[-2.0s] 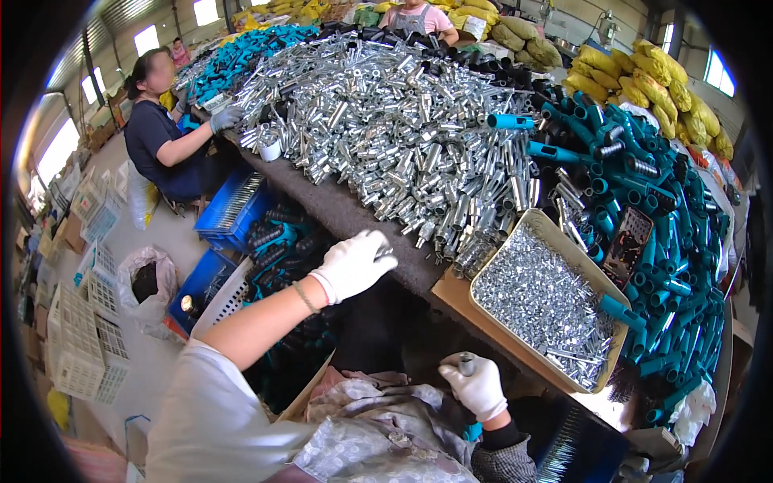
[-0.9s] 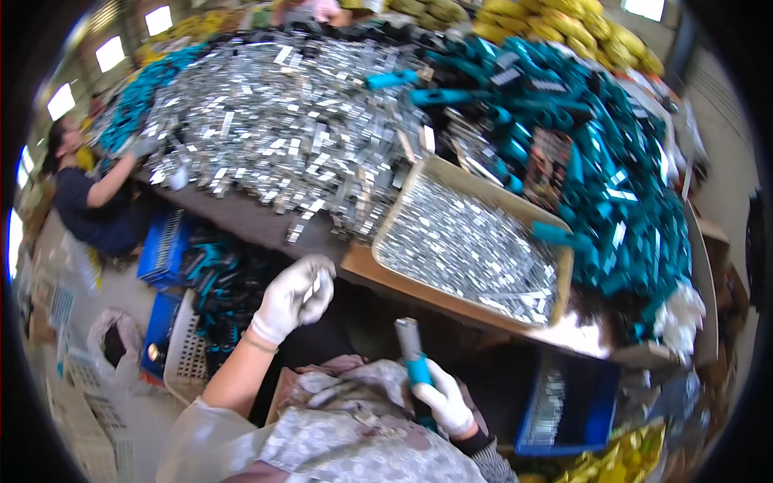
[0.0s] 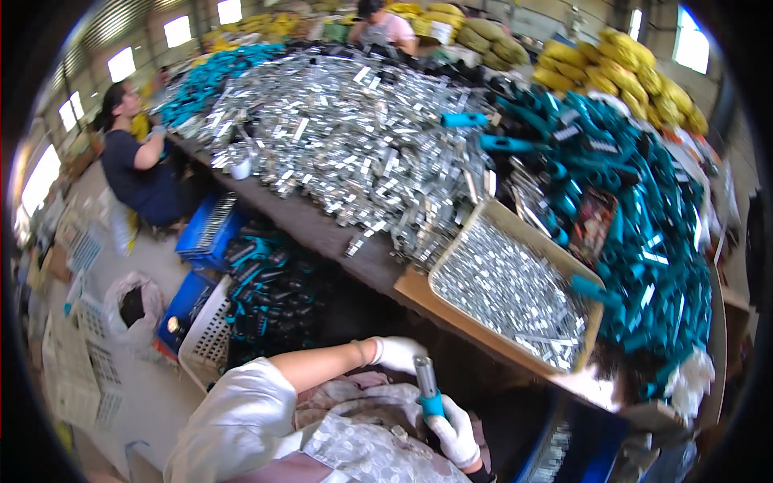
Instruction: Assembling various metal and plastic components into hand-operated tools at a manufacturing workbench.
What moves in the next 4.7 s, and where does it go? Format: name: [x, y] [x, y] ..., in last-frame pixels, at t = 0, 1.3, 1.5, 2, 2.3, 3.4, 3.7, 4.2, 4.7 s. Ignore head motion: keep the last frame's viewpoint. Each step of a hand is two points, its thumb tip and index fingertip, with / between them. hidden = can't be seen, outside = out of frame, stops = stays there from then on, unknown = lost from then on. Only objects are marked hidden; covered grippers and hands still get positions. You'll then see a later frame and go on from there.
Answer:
teal pistol-grip tool with metal barrel: [432, 406] [447, 401] [441, 408] [447, 418] [459, 407] [474, 398] [467, 405] [466, 407] [460, 412]
small metal nozzle fitting: hidden hidden hidden hidden [408, 382] [445, 368] [427, 376] [417, 375] [407, 374]
left hand: [418, 374]/[419, 367] [400, 359]/[398, 359] [400, 390]/[410, 375] [408, 388]/[422, 372] [406, 392]/[413, 376] [465, 352]/[459, 330] [420, 384]/[442, 368] [412, 388]/[431, 378] [416, 393]/[430, 362]
right hand: [430, 416]/[420, 402] [420, 389]/[422, 367] [423, 397]/[417, 386] [426, 406]/[419, 401] [425, 409]/[431, 387] [438, 389]/[448, 364] [432, 403]/[440, 384] [431, 406]/[439, 387] [428, 410]/[438, 389]

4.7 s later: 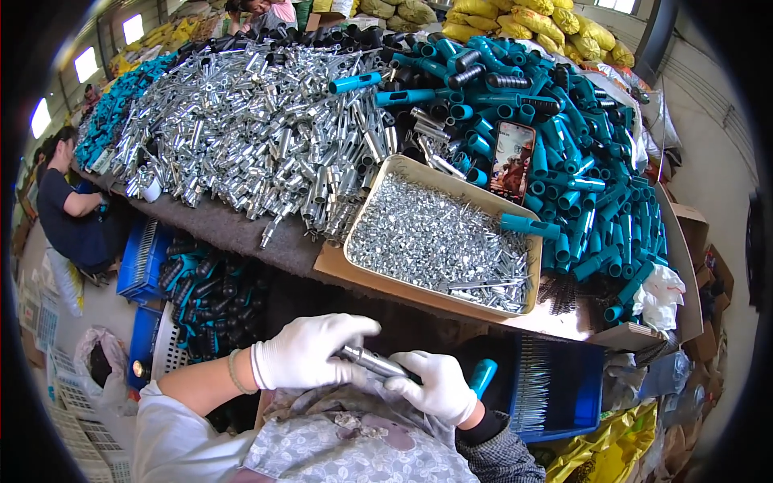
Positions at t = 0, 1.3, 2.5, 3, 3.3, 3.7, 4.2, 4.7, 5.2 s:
teal pistol-grip tool with metal barrel: [417, 379] [424, 370] [367, 364] [371, 362] [374, 361] [378, 359] [390, 344] [398, 343] [398, 350]
small metal nozzle fitting: [350, 353] [376, 350] hidden hidden hidden hidden hidden hidden hidden
left hand: [364, 371]/[370, 335] [387, 392]/[389, 330] [368, 376]/[368, 356] [366, 381]/[370, 361] [368, 382]/[371, 364] [379, 373]/[378, 353] [391, 354]/[387, 340] [396, 356]/[391, 346] [393, 354]/[391, 346]
right hand: [383, 384]/[389, 360] [399, 382]/[391, 358] [380, 348]/[382, 339] [411, 338]/[414, 332] [430, 338]/[433, 334] [430, 346]/[430, 343] [395, 320]/[393, 319] [388, 319]/[382, 320] [394, 329]/[393, 322]

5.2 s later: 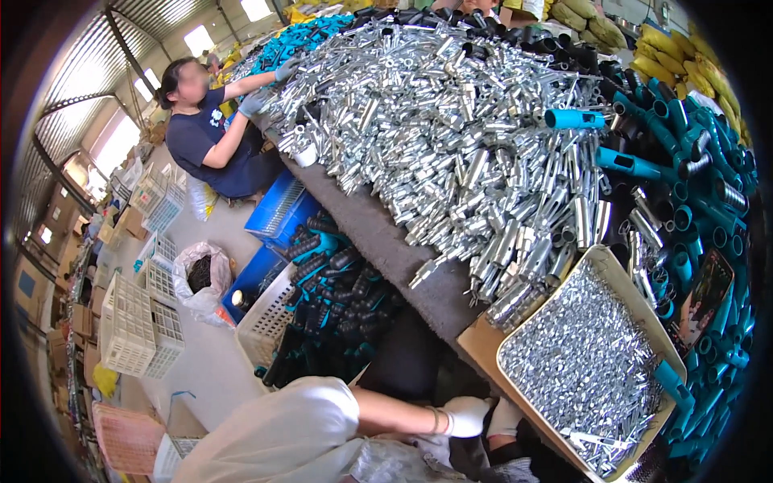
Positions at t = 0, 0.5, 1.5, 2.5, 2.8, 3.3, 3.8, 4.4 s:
teal pistol-grip tool with metal barrel: [489, 413] [406, 395] [245, 326] hidden hidden hidden hidden hidden
flat metal lever bar: hidden hidden hidden hidden hidden [450, 374] [454, 382] [458, 393]
slotted metal cylinder: hidden hidden hidden [572, 212] [592, 204] [470, 429] [436, 418] hidden
left hand: [481, 420]/[485, 409] [485, 414]/[484, 408] [253, 335]/[245, 316] [541, 207]/[541, 197] [553, 208]/[552, 199] [451, 428]/[479, 385] [434, 437]/[445, 414] [445, 381]/[455, 364]
right hand: [499, 389]/[502, 380] [493, 397]/[500, 387] [487, 411]/[484, 407] [570, 225]/[585, 224] [587, 215]/[612, 210] [456, 435]/[476, 420] [536, 360]/[547, 345] [627, 376]/[636, 364]

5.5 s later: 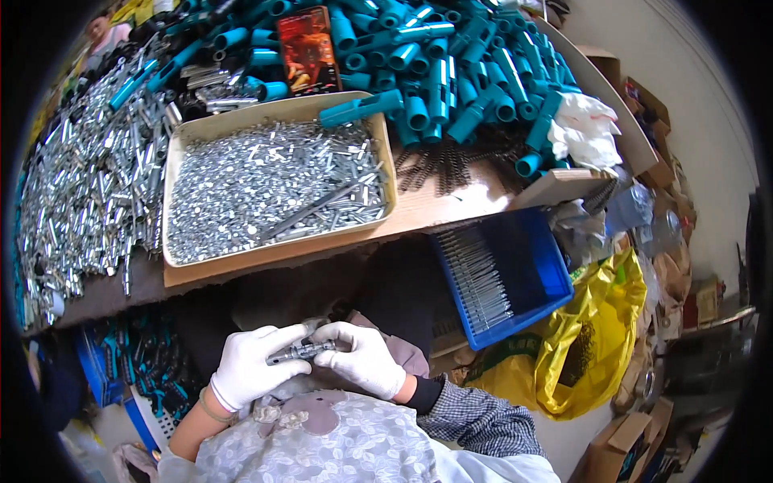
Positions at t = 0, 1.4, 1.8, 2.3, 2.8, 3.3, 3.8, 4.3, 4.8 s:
flat metal lever bar: [285, 356] [250, 334] [202, 344] [210, 337] [216, 348] [228, 366] [234, 367] [242, 370] [229, 358]
slotted metal cylinder: [314, 350] [266, 296] [210, 306] [220, 298] [230, 310] [252, 343] [262, 344] [274, 353] [263, 328]
coil spring: [330, 345] [278, 269] [216, 280] [227, 273] [237, 284] [268, 325] [280, 330] hidden hidden
thin metal plunger rod: hidden [305, 326] [260, 338] [255, 332] [268, 331] [303, 308] [304, 314] [297, 339] [280, 316]
left hand: [301, 368]/[295, 336] [272, 344]/[250, 306] [221, 346]/[202, 314] [224, 340]/[210, 307] [236, 349]/[215, 318] [251, 368]/[232, 349] [255, 367]/[238, 341] [263, 374]/[253, 352] [252, 357]/[235, 334]
right hand: [325, 353]/[320, 333] [308, 327]/[302, 316] [258, 348]/[254, 335] [263, 332]/[260, 330] [274, 328]/[274, 324] [310, 310]/[310, 304] [302, 324]/[303, 313] [290, 356]/[285, 333] [303, 342]/[282, 317]

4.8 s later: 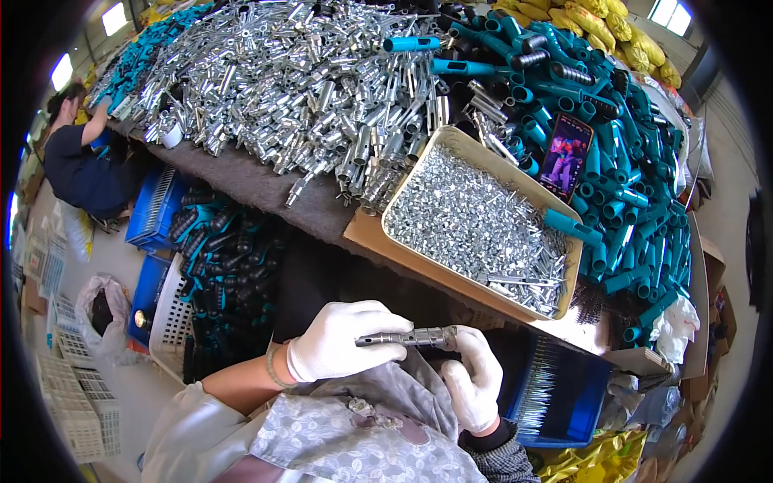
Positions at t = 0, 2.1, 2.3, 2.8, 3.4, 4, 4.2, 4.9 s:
flat metal lever bar: [379, 339] [381, 364] [384, 373] hidden hidden hidden hidden hidden
slotted metal cylinder: [428, 337] hidden hidden [446, 366] [430, 346] [412, 334] [408, 331] [421, 338]
slotted teal plastic sleeve: [572, 228] [434, 368] [434, 378] [439, 365] [421, 346] [402, 337] [400, 332] [406, 357]
left hand: [402, 352]/[405, 326] [400, 384]/[417, 351] [401, 395]/[421, 361] [420, 384]/[436, 350] [407, 366]/[421, 331] [398, 353]/[403, 325] [389, 349]/[398, 320] [400, 373]/[411, 343]
right hand: [444, 366]/[446, 338] [439, 375]/[440, 356] [439, 383]/[435, 364] [467, 338]/[461, 323] [552, 258]/[550, 257] [430, 339]/[429, 333] [429, 337]/[425, 333] [417, 368]/[420, 351]

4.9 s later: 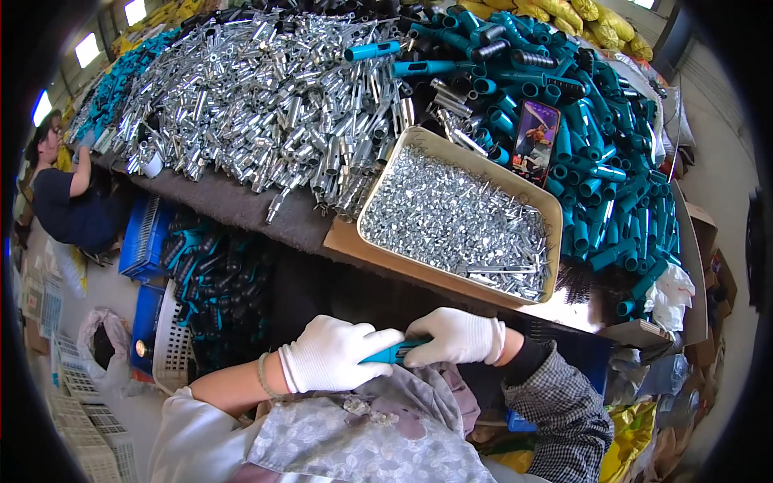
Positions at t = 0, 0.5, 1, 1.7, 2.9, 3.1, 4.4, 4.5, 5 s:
slotted metal cylinder: [407, 334] [417, 337] [411, 333] [395, 317] hidden hidden hidden hidden hidden
slotted teal plastic sleeve: [395, 354] [412, 336] [406, 333] [391, 315] [393, 326] [391, 330] [389, 284] [390, 275] [382, 284]
small metal rivet: hidden hidden [448, 221] [414, 276] hidden hidden hidden hidden hidden
left hand: [390, 370]/[397, 339] [394, 352]/[405, 320] [389, 349]/[400, 315] [373, 331]/[384, 298] [385, 342]/[402, 282] [394, 352]/[400, 295] [370, 295]/[387, 282] [372, 289]/[390, 272] [365, 306]/[376, 281]
right hand: [407, 363]/[409, 347] [448, 179]/[443, 171] [457, 224]/[451, 222] [425, 279]/[420, 271] [403, 342]/[401, 312] [416, 341]/[402, 316] [470, 227]/[469, 218] [462, 252]/[459, 246] [382, 296]/[391, 295]

